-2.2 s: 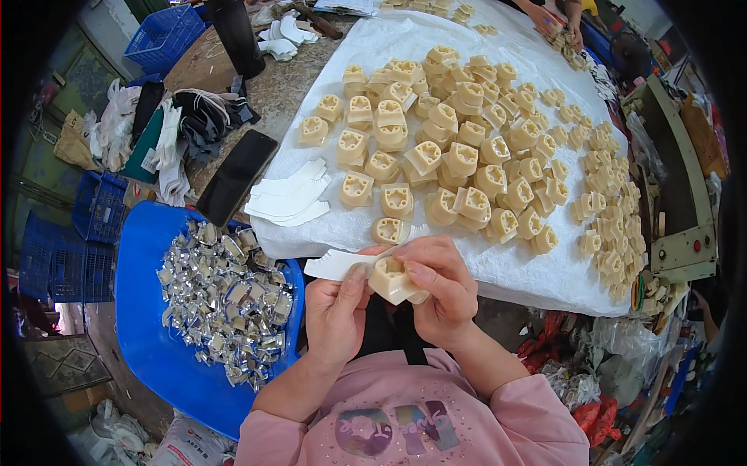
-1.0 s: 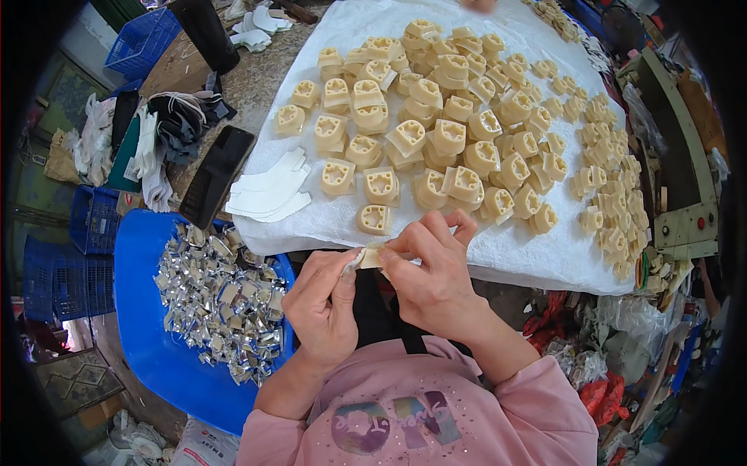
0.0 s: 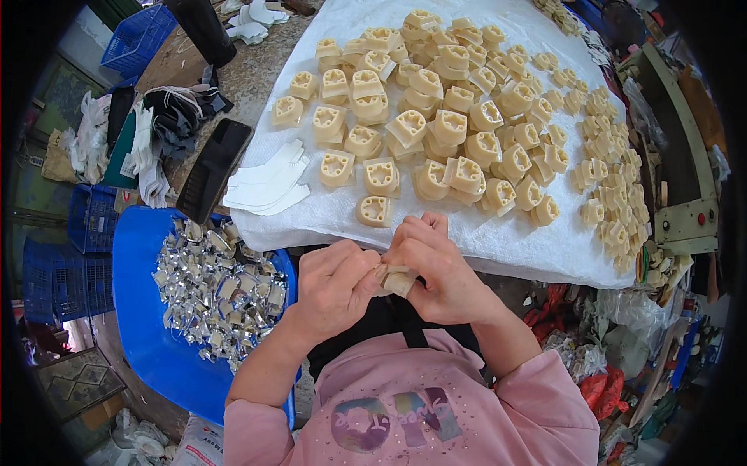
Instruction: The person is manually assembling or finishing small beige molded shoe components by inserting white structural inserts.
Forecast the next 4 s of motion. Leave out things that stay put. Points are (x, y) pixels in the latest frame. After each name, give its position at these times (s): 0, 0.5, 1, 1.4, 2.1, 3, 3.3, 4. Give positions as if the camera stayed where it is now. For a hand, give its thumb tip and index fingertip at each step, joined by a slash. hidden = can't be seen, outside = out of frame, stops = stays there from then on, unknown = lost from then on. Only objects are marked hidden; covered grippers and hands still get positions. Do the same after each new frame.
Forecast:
beige molded shoe heel: (385, 277) (359, 247) (394, 275) (396, 259) (398, 272) (398, 272) (403, 265) (398, 287)
white and silver curved strip: (381, 275) (343, 259) (384, 289) (390, 264) (395, 277) (387, 270) (386, 266) (402, 303)
left hand: (384, 265)/(374, 260) (351, 262)/(351, 261) (382, 289)/(382, 287) (383, 273)/(384, 269) (382, 282)/(381, 281) (391, 268)/(383, 262) (389, 296)/(389, 269) (368, 282)/(374, 216)
right hand: (403, 277)/(390, 271) (378, 289)/(373, 260) (434, 258)/(413, 247) (419, 257)/(393, 249) (394, 255)/(383, 222) (404, 275)/(405, 260) (405, 277)/(403, 225) (385, 254)/(373, 263)

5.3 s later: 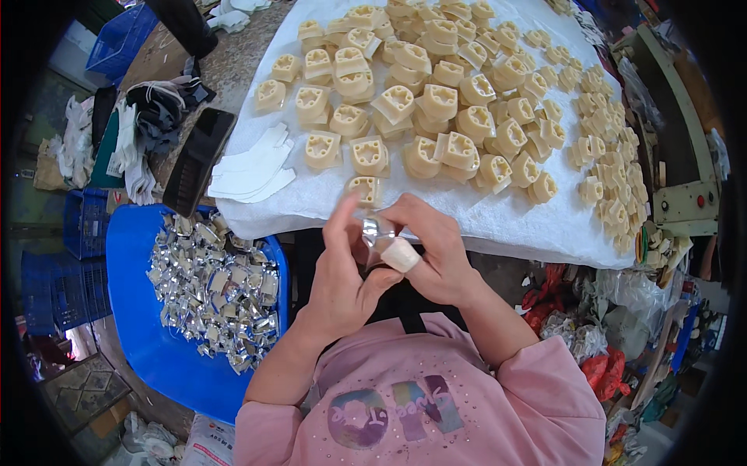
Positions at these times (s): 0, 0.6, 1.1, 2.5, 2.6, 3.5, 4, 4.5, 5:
beige molded shoe heel: (378, 236) (365, 252) (372, 251) hidden hidden hidden hidden hidden hidden
white and silver curved strip: (371, 232) (363, 268) (379, 268) hidden hidden hidden hidden hidden hidden
white and silver curved strip: hidden hidden hidden (230, 182) (231, 181) (225, 174) (231, 177) (346, 95) (347, 195)
left hand: (399, 274)/(335, 192) (373, 259)/(370, 216) (384, 250)/(362, 223) (225, 194)/(210, 176) (228, 194)/(212, 175) (228, 186)/(214, 171) (228, 184)/(216, 171) (229, 197)/(235, 188) (297, 231)/(280, 190)
right hand: (375, 253)/(378, 219) (374, 245)/(378, 230) (376, 229)/(363, 214) (258, 179)/(231, 167) (258, 179)/(233, 167) (249, 177)/(235, 170) (250, 178)/(246, 171) (376, 78)/(369, 68) (367, 205)/(363, 186)

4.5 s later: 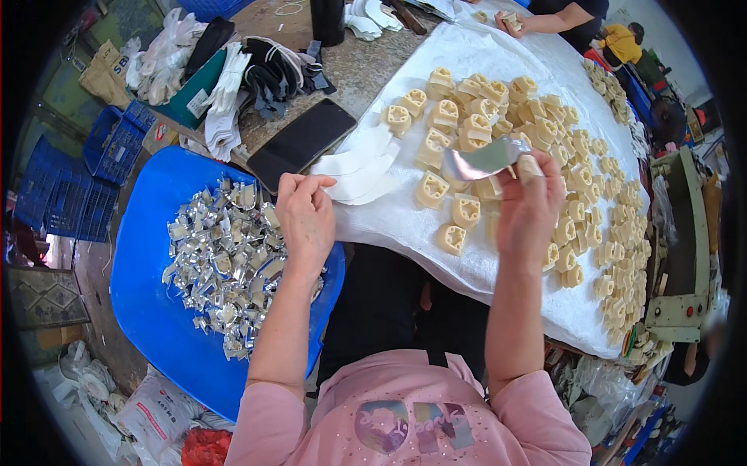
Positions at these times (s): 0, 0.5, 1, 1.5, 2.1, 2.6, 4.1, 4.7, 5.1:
beige molded shoe heel: (451, 239) (447, 238) (445, 237) (470, 260) (451, 260) (464, 281) (438, 265) (449, 296) (446, 286)
white and silver curved strip: (484, 160) (471, 241) (386, 238) (384, 241) (383, 243) (416, 258) (431, 266) (445, 293) (442, 302)
left hand: (320, 192)/(331, 187) (396, 252)/(399, 211) (379, 240)/(390, 221) (376, 237)/(393, 222) (371, 239)/(388, 228) (425, 264)/(444, 250) (431, 278)/(436, 260) (452, 293)/(448, 286) (446, 295)/(449, 294)
right hand: (514, 159)/(509, 148) (481, 253)/(486, 239) (456, 264)/(455, 246) (474, 280)/(472, 267) (460, 275)/(462, 251) (467, 284)/(487, 273) (454, 285)/(452, 270) (454, 300)/(454, 293) (452, 303)/(456, 289)

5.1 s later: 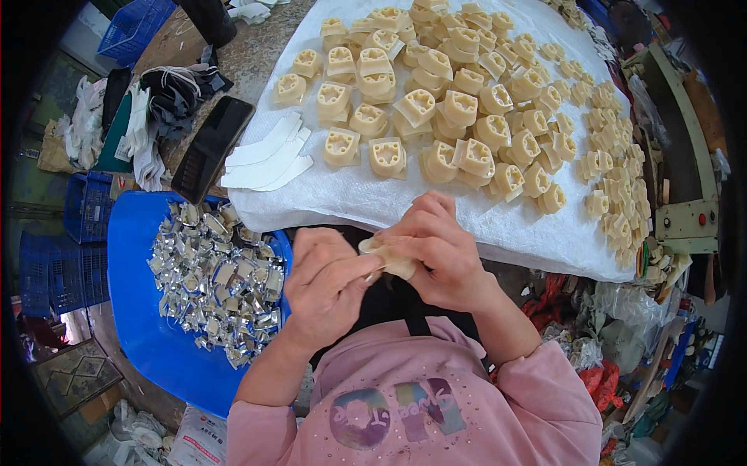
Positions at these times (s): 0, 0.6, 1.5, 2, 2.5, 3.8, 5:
beige molded shoe heel: (376, 250) (377, 265) (384, 273) (370, 251) (386, 249) (396, 281) (389, 235)
white and silver curved strip: (371, 270) (362, 281) (374, 274) (363, 241) (371, 244) (399, 293) (381, 232)
left hand: (377, 261)/(373, 260) (369, 276)/(363, 276) (376, 272)/(368, 276) (371, 253)/(361, 241) (388, 249)/(379, 241) (372, 266)/(371, 195) (397, 262)/(355, 194)
right hand: (390, 268)/(383, 252) (417, 242)/(401, 228) (393, 266)/(378, 220) (395, 238)/(381, 203) (392, 244)/(394, 233) (376, 256)/(364, 248) (383, 244)/(385, 223)

